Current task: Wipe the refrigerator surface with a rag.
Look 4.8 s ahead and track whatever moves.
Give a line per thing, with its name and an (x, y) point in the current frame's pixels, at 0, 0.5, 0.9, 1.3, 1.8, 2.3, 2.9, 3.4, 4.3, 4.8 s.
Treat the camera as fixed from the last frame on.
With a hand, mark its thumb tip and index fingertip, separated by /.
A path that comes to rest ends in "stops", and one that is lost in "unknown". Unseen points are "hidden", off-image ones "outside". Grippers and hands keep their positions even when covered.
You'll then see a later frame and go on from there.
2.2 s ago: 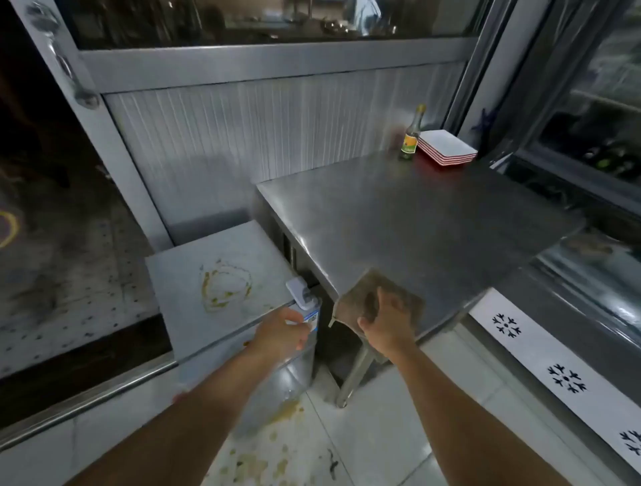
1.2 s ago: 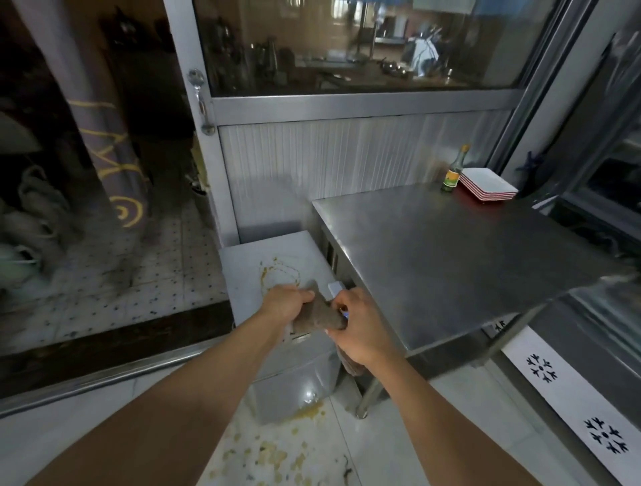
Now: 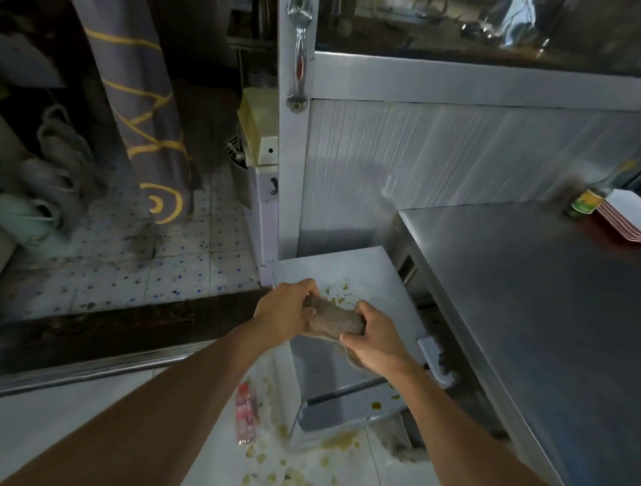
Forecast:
gray-brown rag: (333, 321) (302, 263) (290, 274) (278, 264) (364, 258) (387, 272) (383, 273) (324, 291) (314, 303) (290, 297)
left hand: (311, 307)/(315, 298) (276, 280)/(276, 258) (270, 287)/(266, 263) (269, 284)/(260, 264) (293, 279)/(282, 256) (292, 281)/(281, 259) (287, 294)/(280, 268) (291, 295)/(283, 271) (310, 361)/(284, 314) (309, 358)/(285, 318)
right hand: (342, 335)/(349, 325) (296, 281)/(304, 261) (280, 294)/(282, 269) (272, 271)/(269, 259) (362, 253)/(363, 241) (380, 275)/(388, 260) (379, 275)/(384, 259) (325, 297)/(322, 278) (310, 312)/(311, 289) (286, 312)/(279, 297)

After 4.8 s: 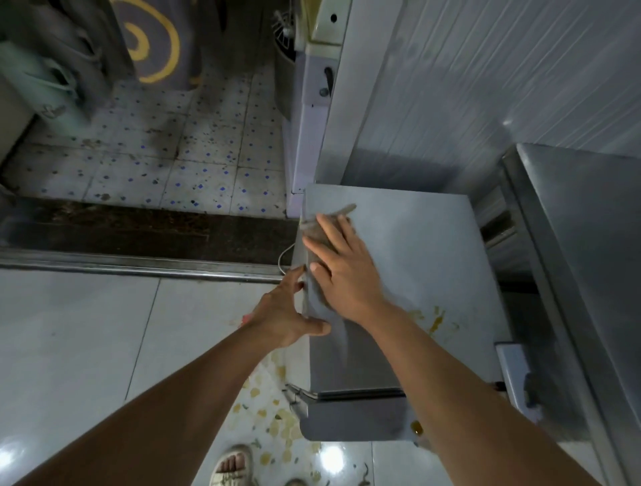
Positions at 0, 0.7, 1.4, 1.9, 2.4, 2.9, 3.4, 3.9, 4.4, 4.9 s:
gray-brown rag: (322, 238) (308, 302) (431, 275) (472, 290) (506, 302) (498, 309) (419, 308) (363, 295) (313, 310) (308, 387)
left hand: (334, 332)/(309, 266) (295, 355)/(288, 308) (352, 306)/(306, 280) (340, 308)/(304, 280) (342, 310)/(311, 281) (344, 310)/(311, 275) (330, 342)/(308, 303) (321, 356)/(312, 314) (280, 390)/(283, 346) (275, 388)/(272, 355)
right hand: (313, 259)/(306, 234) (309, 335)/(293, 322) (427, 284)/(424, 261) (455, 305)/(466, 275) (468, 315)/(507, 294) (467, 317)/(499, 297) (408, 316)/(416, 284) (361, 309)/(358, 277) (305, 330)/(306, 295) (298, 427)/(298, 382)

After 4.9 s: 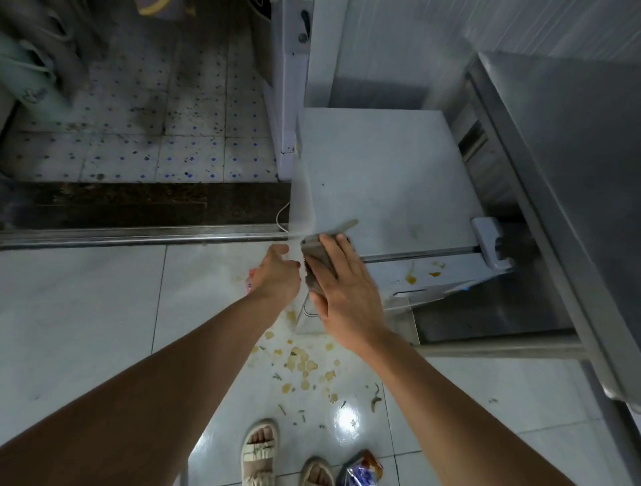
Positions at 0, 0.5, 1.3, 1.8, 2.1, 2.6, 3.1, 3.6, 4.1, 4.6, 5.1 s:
gray-brown rag: (319, 257) (435, 257) (444, 231) (472, 212) (480, 220) (488, 214) (489, 261) (503, 267) (490, 282) (442, 285) (414, 290)
left hand: (292, 264)/(286, 246) (341, 272)/(334, 225) (347, 269)/(350, 225) (387, 250)/(396, 212) (387, 249)/(396, 211) (387, 248)/(396, 212) (385, 250)/(397, 215) (390, 268)/(403, 247) (385, 264)/(400, 256) (386, 262)/(398, 250) (345, 281)/(360, 265)
right hand: (314, 288)/(311, 254) (425, 287)/(432, 239) (422, 247)/(430, 221) (461, 229)/(469, 203) (458, 248)/(471, 217) (466, 234)/(483, 205) (458, 273)/(475, 249) (485, 269)/(519, 253) (475, 280)/(514, 267) (417, 289)/(448, 275) (395, 294)/(418, 282)

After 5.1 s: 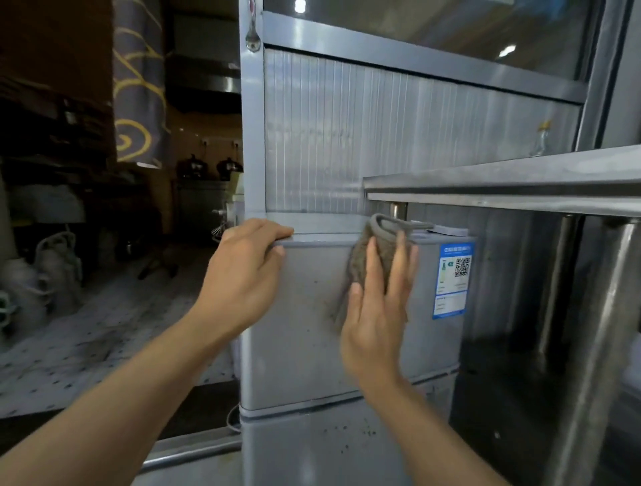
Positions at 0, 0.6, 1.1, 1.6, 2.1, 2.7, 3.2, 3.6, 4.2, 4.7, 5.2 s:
gray-brown rag: (373, 256) (245, 242) (259, 362) (312, 373) (361, 346) (403, 343) (451, 327) (466, 248) (446, 351) (373, 372) (339, 385)
left hand: (275, 240)/(292, 224) (212, 298)/(204, 250) (198, 341)/(203, 292) (267, 317)/(240, 286) (289, 319)/(240, 289) (288, 320)/(239, 286) (288, 322)/(239, 288) (286, 343)/(244, 318) (267, 369)/(248, 350) (257, 389)/(247, 382) (248, 394)/(252, 386)
right hand: (355, 278)/(370, 239) (238, 272)/(226, 238) (256, 397)/(228, 385) (310, 403)/(291, 377) (343, 375)/(350, 337) (387, 358)/(404, 321) (433, 327)/(459, 302) (463, 241)/(482, 220) (434, 348)/(462, 328) (356, 389)/(370, 353) (313, 398)/(338, 363)

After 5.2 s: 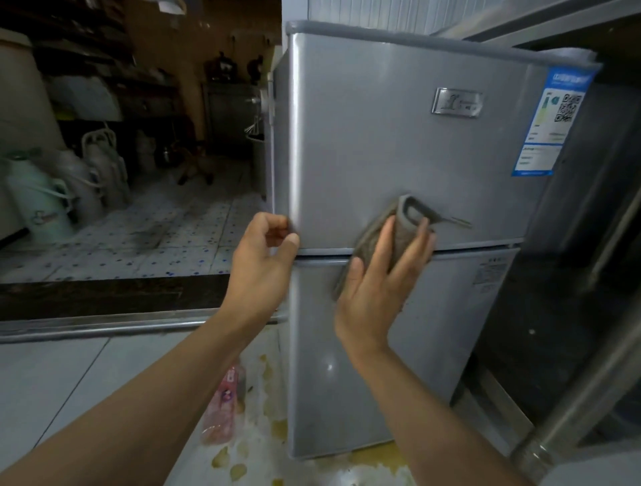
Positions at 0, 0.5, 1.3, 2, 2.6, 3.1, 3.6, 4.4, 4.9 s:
gray-brown rag: (389, 238) (313, 241) (351, 313) (468, 284) (498, 271) (471, 332) (443, 350) (377, 325) (315, 325)
left hand: (292, 234)/(296, 227) (234, 258)/(251, 249) (296, 290)/(293, 283) (310, 295)/(292, 289) (307, 296)/(292, 291) (306, 298)/(291, 294) (307, 338)/(293, 333) (279, 357)/(293, 348) (253, 383)/(262, 356)
right hand: (358, 249)/(389, 218) (291, 268)/(279, 241) (334, 336)/(335, 312) (448, 290)/(469, 263) (482, 271)/(520, 246) (476, 326)/(496, 316) (427, 347)/(455, 334) (351, 331)/(371, 301) (304, 339)/(284, 327)

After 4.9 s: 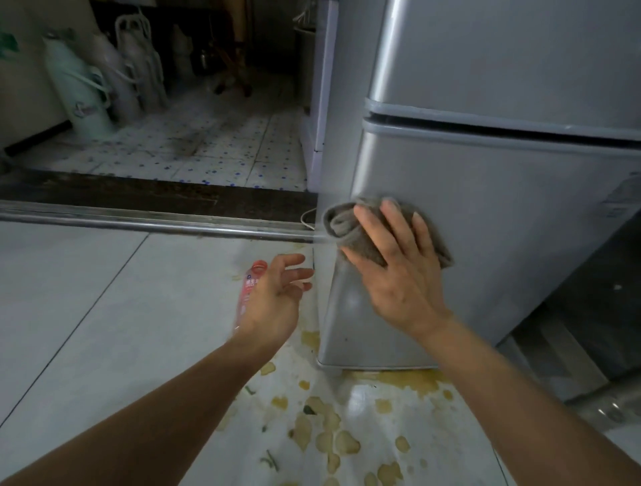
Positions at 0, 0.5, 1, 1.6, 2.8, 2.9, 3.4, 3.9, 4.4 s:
gray-brown rag: (376, 228) (346, 297) (373, 276) (432, 288) (471, 292) (459, 310) (527, 288) (559, 282) (470, 362)
left hand: (293, 285)/(306, 258) (269, 294)/(279, 275) (295, 288)/(308, 265) (356, 293)/(329, 284) (354, 294)/(330, 286) (354, 294)/(330, 286) (352, 307)/(329, 292) stops
right hand: (359, 244)/(339, 225) (331, 312)/(318, 299) (375, 282)/(343, 268) (445, 302)/(405, 289) (470, 298)/(482, 284) (448, 320)/(467, 309) (506, 303)/(545, 290) (534, 292)/(585, 274) (484, 356)/(494, 339)

